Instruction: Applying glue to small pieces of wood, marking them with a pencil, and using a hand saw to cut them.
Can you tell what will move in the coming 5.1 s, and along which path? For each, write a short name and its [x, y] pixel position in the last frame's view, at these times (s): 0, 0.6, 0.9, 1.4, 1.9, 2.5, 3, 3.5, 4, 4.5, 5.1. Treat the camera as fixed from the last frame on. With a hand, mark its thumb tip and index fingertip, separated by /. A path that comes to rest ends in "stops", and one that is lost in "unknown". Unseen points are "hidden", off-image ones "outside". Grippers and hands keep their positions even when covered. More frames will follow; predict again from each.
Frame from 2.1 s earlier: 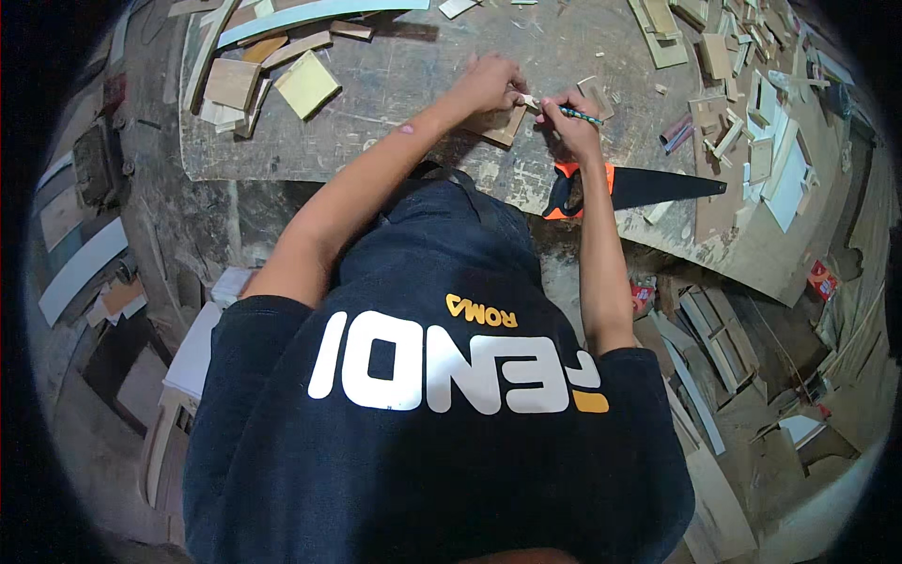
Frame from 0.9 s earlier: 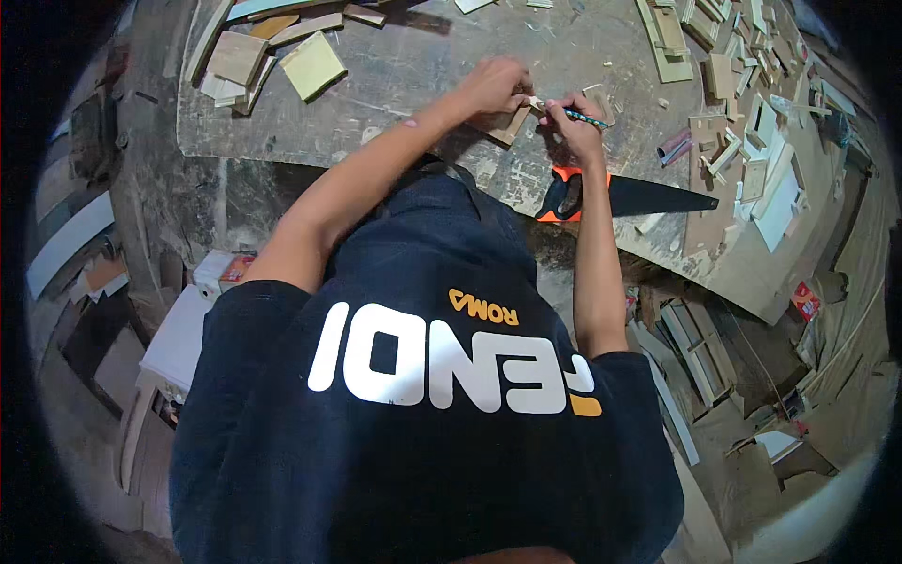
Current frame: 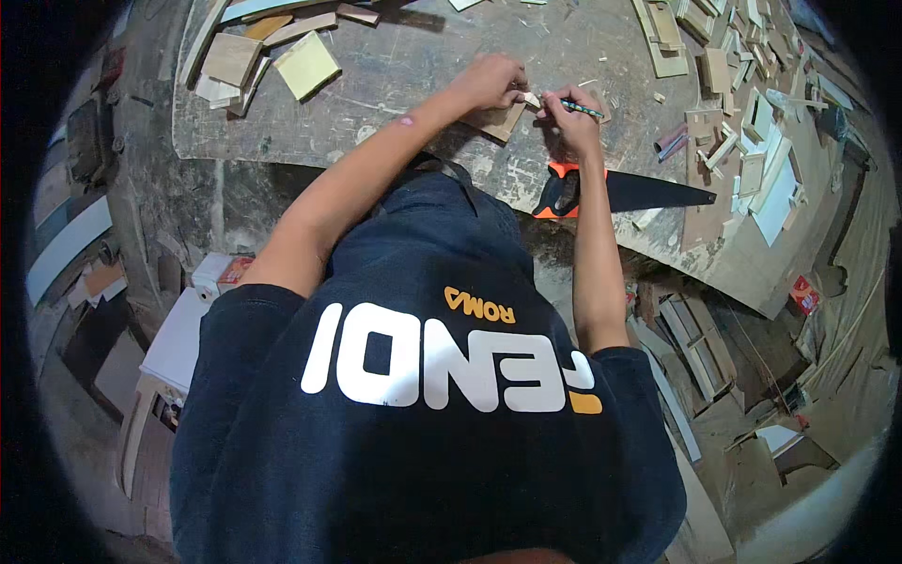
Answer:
green patterned pencil: [576, 107] [573, 110] [597, 115] [579, 103] [589, 108] [572, 112] stops
thin pale wood strip: [527, 97] [526, 96] [530, 98] [526, 97] [527, 97] [529, 98] [527, 99] [526, 97] [516, 89] [511, 87] [509, 86]
left hand: [516, 95]/[522, 89] [516, 95]/[520, 88] [518, 95]/[524, 89] [516, 94]/[525, 86] [519, 96]/[525, 88] [519, 96]/[525, 89] [519, 98]/[524, 91] [517, 96]/[523, 89] [508, 74]/[519, 71] [482, 72]/[484, 62] [478, 73]/[483, 62]
right hand: [544, 98]/[548, 104] [540, 99]/[544, 106] [571, 89]/[570, 92] [571, 97]/[572, 94] [584, 95]/[576, 94] [557, 103]/[557, 100] [554, 101]/[563, 111] [546, 102]/[547, 102] stops

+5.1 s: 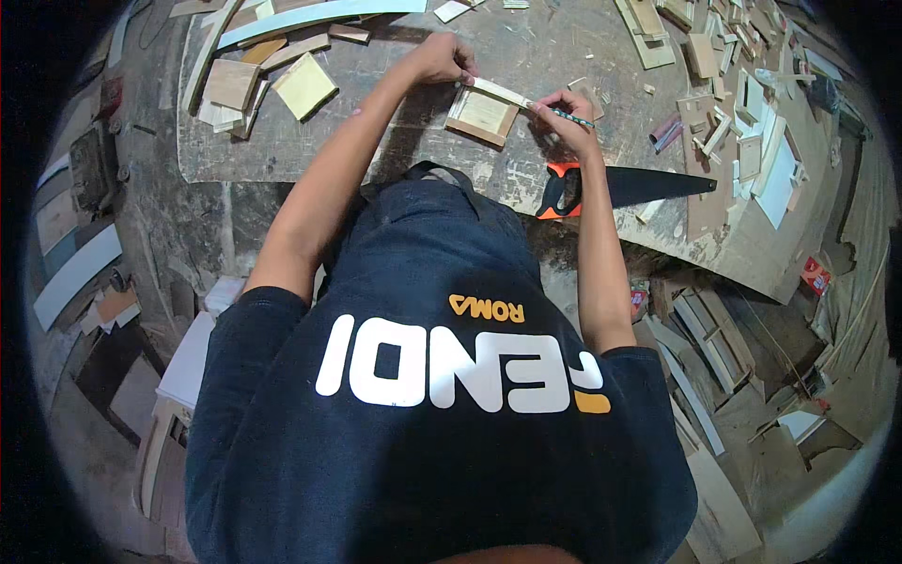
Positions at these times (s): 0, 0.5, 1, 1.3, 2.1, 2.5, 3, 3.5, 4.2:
green patterned pencil: [568, 116] [566, 115] [567, 115] [601, 117] [540, 116] [538, 113] [528, 119] [535, 117] [590, 122]
thin pale wood strip: [500, 92] [499, 91] [504, 94] [517, 72] [518, 80] [518, 84] [473, 53] [479, 58] [464, 59]
left hand: [469, 82]/[472, 71] [468, 81]/[470, 70] [489, 96]/[504, 86] [495, 74]/[504, 61] [503, 91]/[504, 70] [504, 89]/[509, 73] [459, 65]/[459, 50] [474, 68]/[463, 57] [450, 84]/[456, 86]
right hand: [535, 107]/[539, 107] [533, 107]/[536, 109] [534, 107]/[538, 108] [583, 95]/[576, 93] [520, 108]/[527, 109] [520, 109]/[529, 110] [517, 108]/[526, 97] [520, 108]/[528, 97] [595, 131]/[620, 122]

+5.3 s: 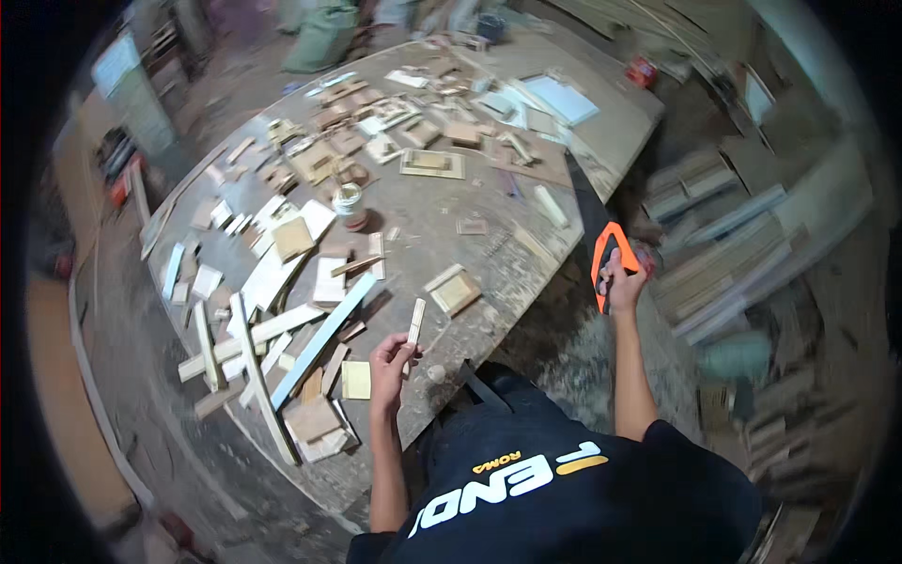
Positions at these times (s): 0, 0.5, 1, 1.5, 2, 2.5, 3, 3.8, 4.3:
thin pale wood strip: [416, 324] [426, 389] [418, 520] [385, 518] [367, 481] stops
orange-handled hand saw: [598, 223] [666, 347] [556, 498] [520, 541] outside outside [326, 557] [319, 551] [319, 548]
left hand: [413, 345]/[416, 340] [420, 409]/[419, 403] [409, 533]/[411, 527] [365, 520]/[370, 514] [353, 479]/[356, 473] [350, 481]/[359, 482] [350, 480]/[359, 479] [357, 486]/[364, 479] [359, 483]/[364, 477]
right hand: [619, 250]/[613, 261] [706, 395]/[691, 403] [573, 505]/[563, 515] [529, 547]/[522, 553] outside outside outside outside [323, 563]/outside

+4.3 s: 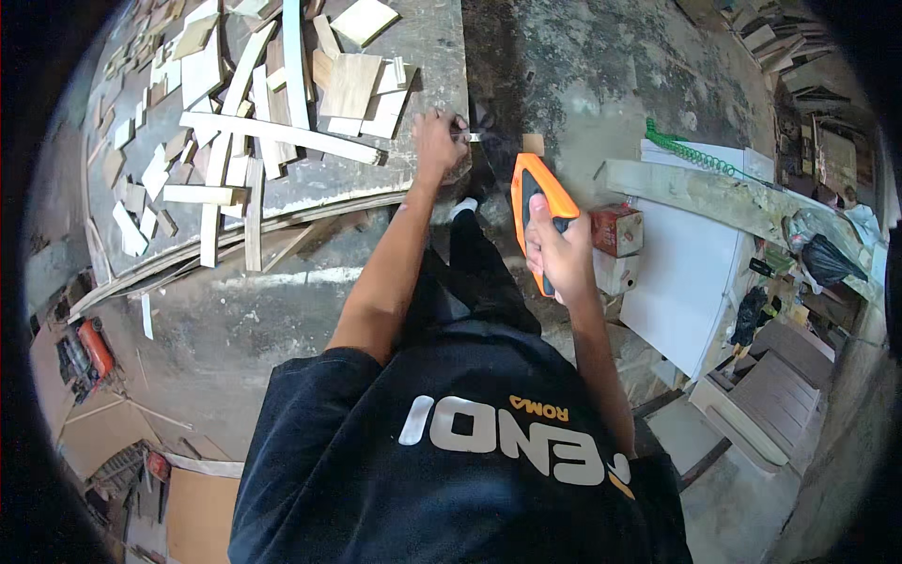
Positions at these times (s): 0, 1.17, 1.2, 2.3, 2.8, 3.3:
orange-handled hand saw: [513, 166] [509, 171] [505, 175] [506, 176] [513, 184] [507, 184]
right hand: [537, 195]/[536, 225] [525, 211]/[528, 238] [524, 213]/[528, 241] [535, 215]/[541, 250] [539, 231]/[539, 262] [530, 222]/[533, 252]

